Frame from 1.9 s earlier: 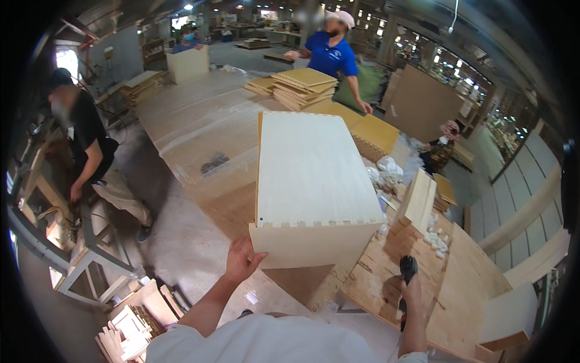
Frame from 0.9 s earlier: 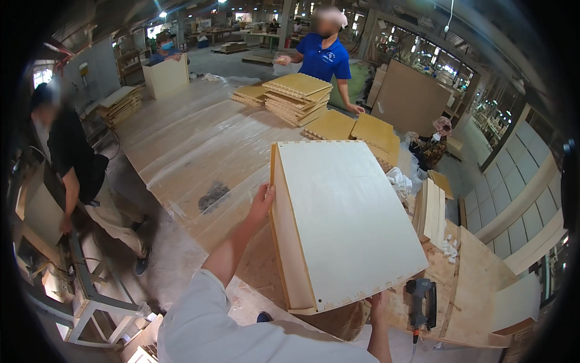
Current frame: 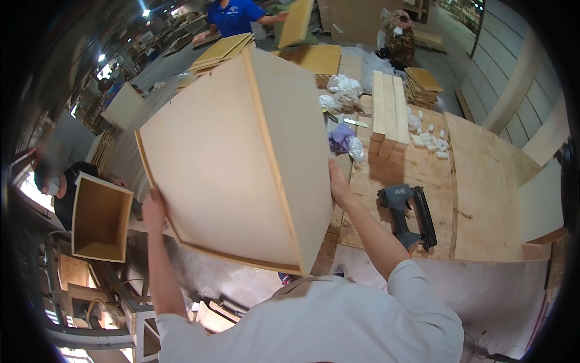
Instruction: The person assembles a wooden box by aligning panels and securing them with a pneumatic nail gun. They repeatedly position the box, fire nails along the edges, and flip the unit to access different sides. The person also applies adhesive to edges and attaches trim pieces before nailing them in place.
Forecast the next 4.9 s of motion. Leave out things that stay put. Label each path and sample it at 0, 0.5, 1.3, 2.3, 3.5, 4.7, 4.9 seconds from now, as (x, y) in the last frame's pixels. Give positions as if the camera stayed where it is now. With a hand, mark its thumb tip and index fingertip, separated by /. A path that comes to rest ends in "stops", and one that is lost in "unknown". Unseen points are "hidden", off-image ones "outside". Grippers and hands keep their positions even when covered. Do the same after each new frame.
pale wooden drawer box: (240, 163) (255, 194) (267, 182) (277, 174) (275, 170) (273, 184) (273, 183)
white plastic glue bag: (356, 150) (354, 148) (388, 139) (232, 216) (210, 239) (351, 181) (357, 176)
left hand: (156, 185)/(158, 190) (175, 205)/(183, 215) (194, 243)/(191, 239) (214, 256)/(196, 246) (207, 260)/(194, 246) (194, 264)/(183, 249) (192, 264)/(180, 249)
right hand: (330, 160)/(317, 165) (356, 156)/(360, 151) (389, 143)/(382, 132) (214, 225)/(219, 214) (199, 245)/(206, 237) (334, 182)/(350, 179) (344, 177)/(358, 174)

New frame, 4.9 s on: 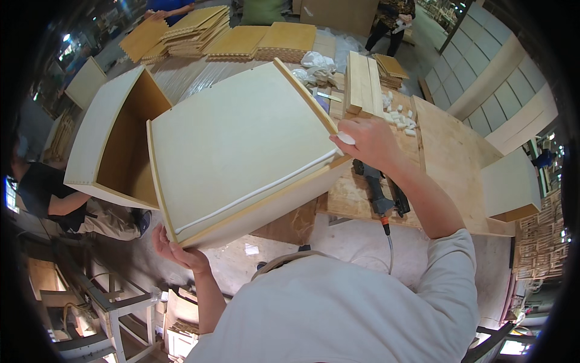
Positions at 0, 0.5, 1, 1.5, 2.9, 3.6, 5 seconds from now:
pale wooden drawer box: (246, 152) (240, 155) (236, 155) (235, 154) (235, 148) stops
white plastic glue bag: (345, 138) (353, 118) (321, 122) (330, 125) stops
wooden trim strip: hidden hidden hidden (361, 74) (273, 61) (245, 163) (216, 200)
left hand: (171, 242)/(156, 226) (167, 245)/(153, 230) (162, 245)/(157, 225) (165, 249)/(161, 230) (196, 164)/(176, 136) (204, 198)/(176, 173) (192, 210)/(183, 197)
right hand: (335, 137)/(348, 135) (355, 124)/(354, 115) (326, 115)/(325, 112) (346, 102)/(354, 90) (351, 98)/(340, 82) (337, 147)/(323, 124) (283, 202)/(262, 190)

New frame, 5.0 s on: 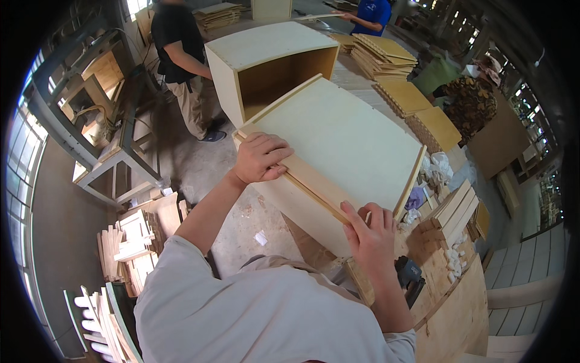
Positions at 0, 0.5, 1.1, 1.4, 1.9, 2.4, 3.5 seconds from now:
pale wooden drawer box: (331, 159) (331, 159) (331, 159) (339, 163) (342, 162) (331, 156) (325, 157)
pneumatic nail gun: (410, 278) (410, 278) (410, 278) (410, 278) (410, 278) (410, 278) (405, 289)
wooden trim strip: (313, 180) (318, 179) (317, 178) (314, 177) (317, 177) (308, 163) (314, 166)
left hand: (288, 167)/(292, 153) (294, 166)/(300, 150) (294, 166)/(303, 153) (293, 161)/(300, 153) (302, 157)/(302, 154) (291, 138)/(294, 138) (343, 159)/(343, 141)
right hand: (350, 229)/(349, 207) (350, 230)/(351, 202) (348, 229)/(356, 201) (378, 171)/(400, 140) (352, 186)/(370, 168) (314, 187)/(337, 187) (395, 290)/(412, 288)

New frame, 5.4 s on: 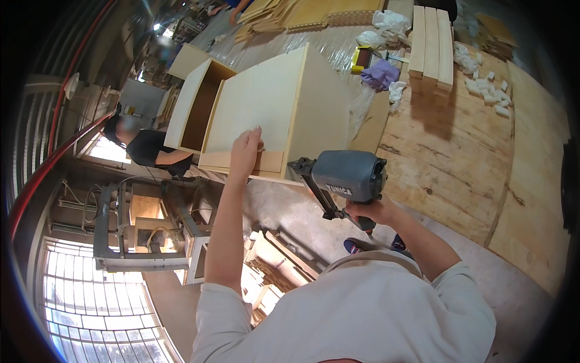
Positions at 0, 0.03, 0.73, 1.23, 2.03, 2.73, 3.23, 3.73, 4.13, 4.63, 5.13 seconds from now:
pale wooden drawer box: (276, 116) (278, 116) (279, 113) (279, 115) (291, 124) (289, 121) (301, 117) (302, 119) (301, 109) (305, 106) (306, 105)
pneumatic nail gun: (343, 181) (342, 181) (342, 181) (344, 184) (386, 205) (373, 195) (353, 206) (332, 198) (328, 203) (307, 200) (310, 197)
wooden trim strip: (237, 161) (239, 159) (247, 142) (246, 154) (250, 206) (251, 195) (263, 179) (253, 186) (264, 152) (233, 183) (239, 179)
left hand: (259, 133)/(262, 143) (262, 130)/(263, 136) (264, 148)/(266, 143) (262, 150)/(269, 150) (325, 133)/(323, 113) (326, 127)/(326, 109) (297, 134)/(293, 115) (291, 137)/(290, 121) (302, 124)/(299, 106) (276, 150)/(274, 135) (276, 150)/(275, 135)
right hand: (347, 212)/(347, 201) (346, 212)/(347, 201) (345, 213)/(347, 206) (345, 217)/(347, 209) (373, 206)/(376, 206) (362, 188)/(371, 180) (355, 187)/(359, 187) (337, 189)/(343, 183) (352, 174)/(354, 179) (320, 198)/(329, 184) (319, 196)/(329, 181)

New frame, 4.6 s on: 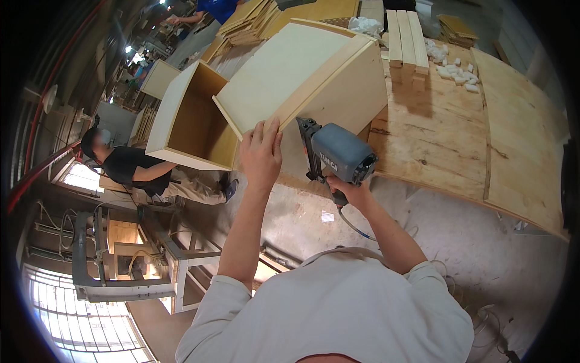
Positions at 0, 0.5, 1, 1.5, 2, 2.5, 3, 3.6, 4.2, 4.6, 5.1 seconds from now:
pale wooden drawer box: (304, 93) (304, 92) (303, 92) (303, 90) (302, 91) (298, 93) (289, 109) (295, 107) (286, 109) (290, 116) (277, 123)
pneumatic nail gun: (335, 156) (335, 154) (339, 165) (320, 172) (318, 175) (353, 190) (395, 207) (363, 189) (422, 162) (418, 136) (416, 134)
wooden trim strip: (308, 85) (314, 83) (303, 92) (293, 96) (285, 99) (288, 93) stops
left hand: (278, 135)/(277, 119) (278, 135)/(277, 120) (277, 149)/(269, 127) (277, 151)/(270, 129) (276, 153)/(269, 131) (253, 137)/(240, 118) (308, 145)/(283, 137) (309, 142)/(292, 134) (262, 150)/(263, 148) (242, 157)/(228, 162) (246, 185)/(231, 177)
right hand: (326, 181)/(331, 167) (324, 180)/(330, 166) (330, 189)/(333, 183) (314, 198)/(319, 176) (312, 199)/(318, 178) (340, 213)/(343, 193) (375, 216)/(376, 198) (354, 198)/(356, 192) (407, 176)/(407, 172) (407, 145)/(415, 117) (375, 116)/(373, 118)

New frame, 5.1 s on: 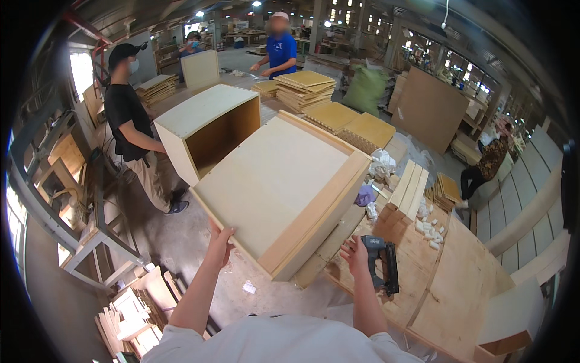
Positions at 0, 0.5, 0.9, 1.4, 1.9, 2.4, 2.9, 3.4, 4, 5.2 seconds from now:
pale wooden drawer box: (283, 195) (298, 219) (426, 262) (497, 279) (477, 266) (477, 266) (477, 266) (477, 266) (477, 266) hidden
pneumatic nail gun: (381, 261) (381, 261) (381, 261) (381, 261) (381, 261) (381, 261) (381, 261) (381, 261) (376, 260) (353, 202)
pale wooden drawer box: (208, 130) (208, 130) (208, 130) (208, 130) (208, 130) (208, 130) (200, 131) (256, 159) (279, 183) (288, 184)
left hand: (234, 229)/(219, 210) (216, 256)/(216, 229) (328, 270)/(340, 237) (471, 270)/(469, 241) (469, 254)/(464, 240) (242, 257)/(243, 260) (195, 276)/(197, 278) (204, 234)/(201, 230) (239, 241)/(230, 228) (241, 249)/(239, 243)
right hand: (357, 236)/(352, 236) (351, 266)/(337, 251) (424, 328)/(421, 311) (491, 325)/(491, 316) (485, 305)/(488, 296) (309, 224)/(308, 219) (188, 157)/(192, 163) (296, 182)/(297, 182) (363, 267)/(381, 253) (370, 193)/(379, 195)

